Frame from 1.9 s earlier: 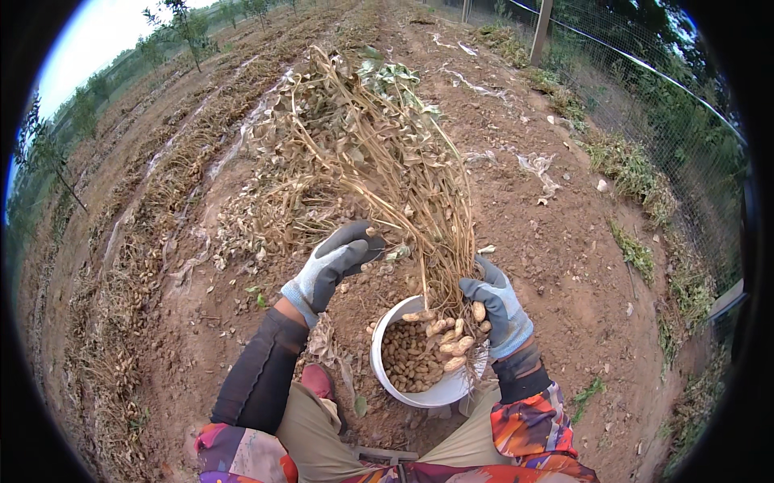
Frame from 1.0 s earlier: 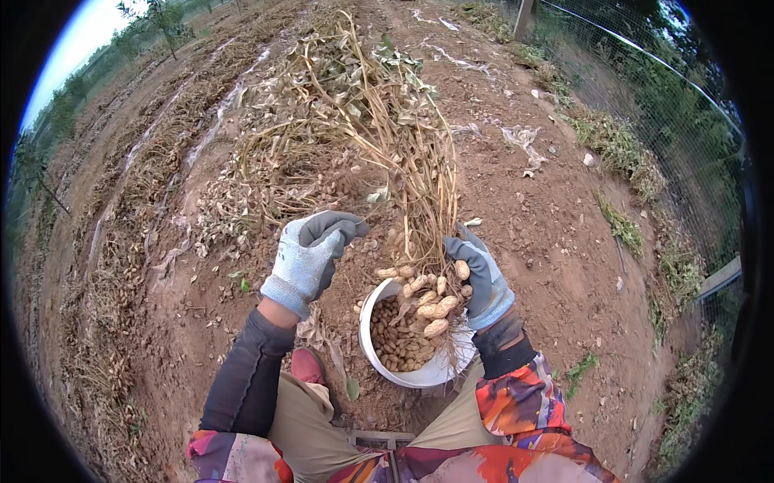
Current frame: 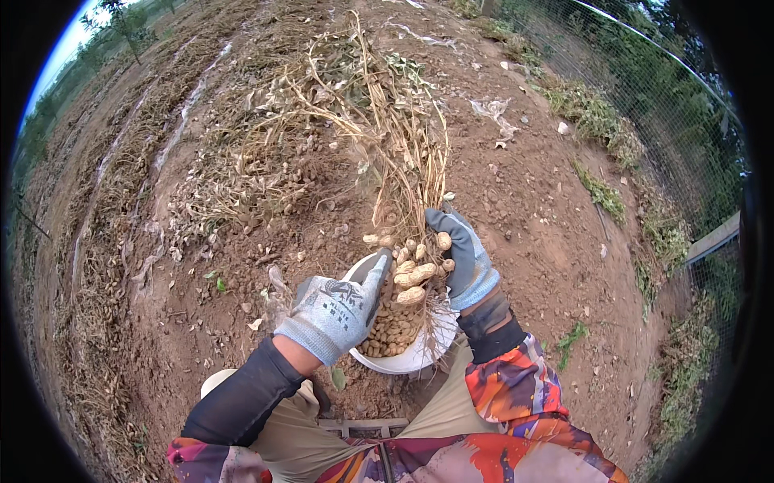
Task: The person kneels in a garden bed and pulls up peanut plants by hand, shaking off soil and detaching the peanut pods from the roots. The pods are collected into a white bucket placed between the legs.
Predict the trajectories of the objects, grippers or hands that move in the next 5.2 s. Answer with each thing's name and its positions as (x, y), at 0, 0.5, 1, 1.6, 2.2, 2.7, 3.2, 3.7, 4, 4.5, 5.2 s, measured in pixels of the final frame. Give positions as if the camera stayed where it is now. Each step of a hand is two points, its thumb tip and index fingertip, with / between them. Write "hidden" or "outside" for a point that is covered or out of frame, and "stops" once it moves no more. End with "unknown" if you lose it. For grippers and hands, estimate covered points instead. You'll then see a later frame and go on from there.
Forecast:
uprooted peanut plant with pods: (405, 151) (428, 149) (389, 150) (384, 142) (352, 145) (374, 137) (395, 137) (363, 150) (368, 157) (383, 157) (378, 170)
thin strip of plastic film: hidden hidden (341, 261) (327, 256) (315, 251) (295, 250) (312, 246) (334, 240) (301, 243) (314, 249) hidden
left hand: (374, 302)/(384, 252) (388, 321)/(373, 267) (314, 264)/(324, 265) (324, 260)/(323, 252) (303, 255)/(303, 256) (239, 262)/(237, 256) (266, 270)/(252, 246) (324, 254)/(316, 251) (299, 258)/(296, 257) (255, 227)/(259, 245) (287, 281)/(283, 239)
right hand: (438, 219)/(421, 214) (464, 207)/(447, 199) (410, 208)/(393, 207) (412, 199)/(389, 199) (385, 214)/(358, 212) (404, 212)/(382, 206) (425, 221)/(401, 212) (408, 228)/(378, 219) (394, 222)/(375, 210) (403, 231)/(380, 220) (411, 243)/(405, 256)

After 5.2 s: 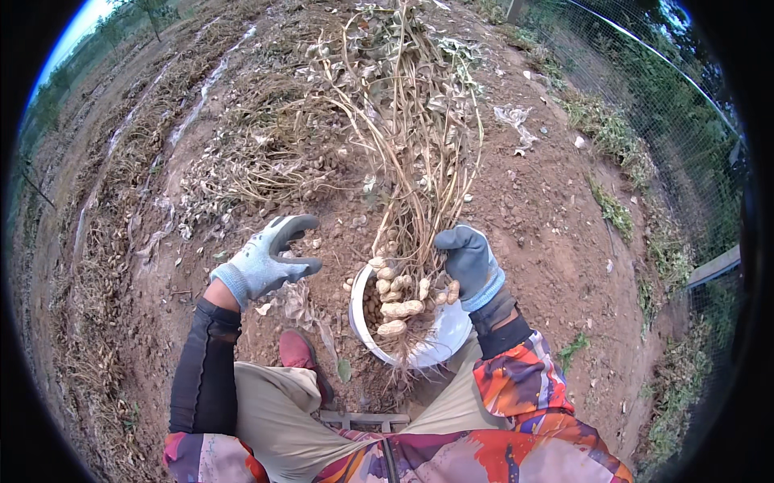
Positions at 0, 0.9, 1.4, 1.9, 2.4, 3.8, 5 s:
uprooted peanut plant with pods: (417, 163) (423, 176) (417, 164) (414, 176) (405, 175) (444, 169) (479, 161)
left hand: (315, 266)/(313, 223) (403, 276)/(405, 233) (392, 253)/(391, 214) (413, 306)/(413, 252) (436, 304)/(442, 258) (431, 292)/(432, 280) (445, 286)/(437, 271)
right hand: (443, 238)/(438, 250) (425, 240)/(409, 229) (412, 236)/(422, 208) (420, 247)/(423, 216) (413, 249)/(413, 219) (440, 217)/(432, 210) (470, 208)/(457, 201)

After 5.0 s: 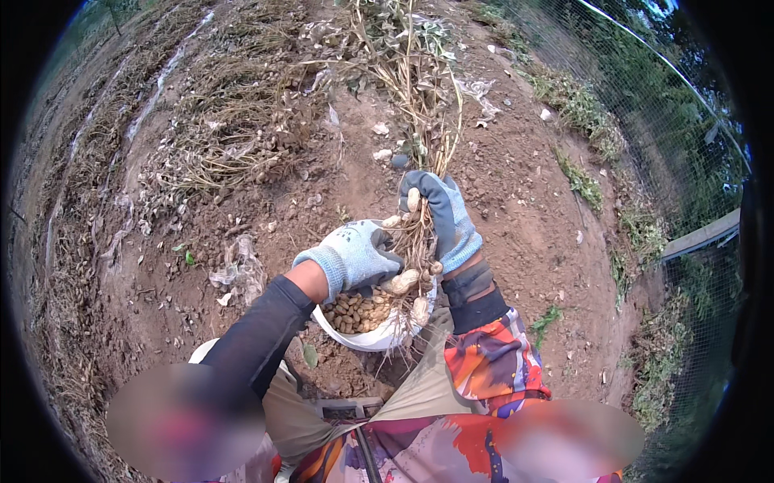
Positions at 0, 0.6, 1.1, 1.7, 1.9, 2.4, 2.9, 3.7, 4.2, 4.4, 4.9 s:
uprooted peanut plant with pods: (423, 127) (435, 119) (419, 124) (404, 134) (447, 117) (423, 123) (402, 138) (459, 118) (429, 125) (410, 140) (482, 124)
left hand: (394, 262)/(385, 248) (395, 258)/(396, 249) (407, 278)/(415, 239) (391, 280)/(387, 277) (399, 257)/(401, 252) (401, 283)/(402, 264) (397, 311)/(413, 285) (418, 262)/(411, 248) (394, 296)/(399, 287) (393, 306)/(393, 296) (369, 298)/(366, 283)
right hand: (416, 177)/(402, 171) (431, 168)/(405, 149) (418, 173)/(388, 156) (399, 182)/(376, 167) (436, 160)/(411, 148) (424, 168)/(395, 149) (404, 183)/(374, 167) (441, 158)/(425, 143) (418, 165)/(397, 154) (397, 177)/(385, 181) (472, 155)/(454, 138)

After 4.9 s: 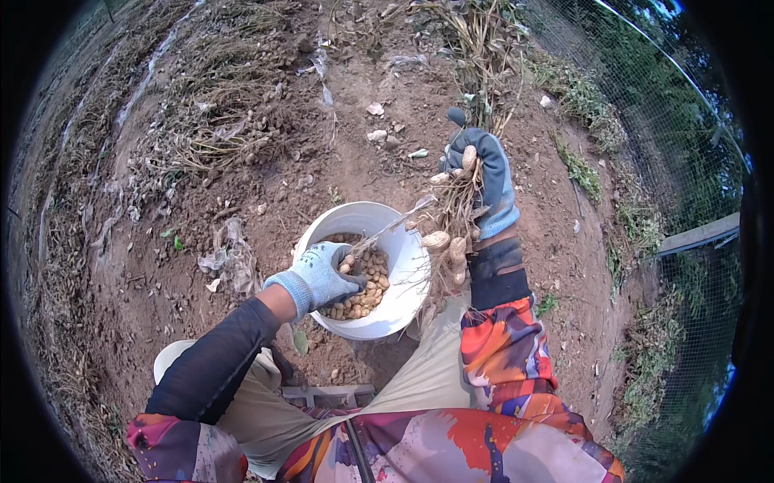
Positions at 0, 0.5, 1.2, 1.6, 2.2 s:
uprooted peanut plant with pods: (484, 103) (420, 114) (368, 128) (405, 112) (389, 115)
thin strip of plastic film: (389, 227) (362, 238) (365, 220) (367, 209) (352, 204)
left hand: (358, 284)/(356, 268) (353, 244)/(358, 232) (359, 240)/(364, 227) (363, 255)/(371, 225) (340, 214)/(345, 215)
right hand: (472, 135)/(452, 117) (415, 163)/(395, 153) (368, 191)/(355, 185) (411, 165)/(396, 171) (394, 175)/(381, 177)

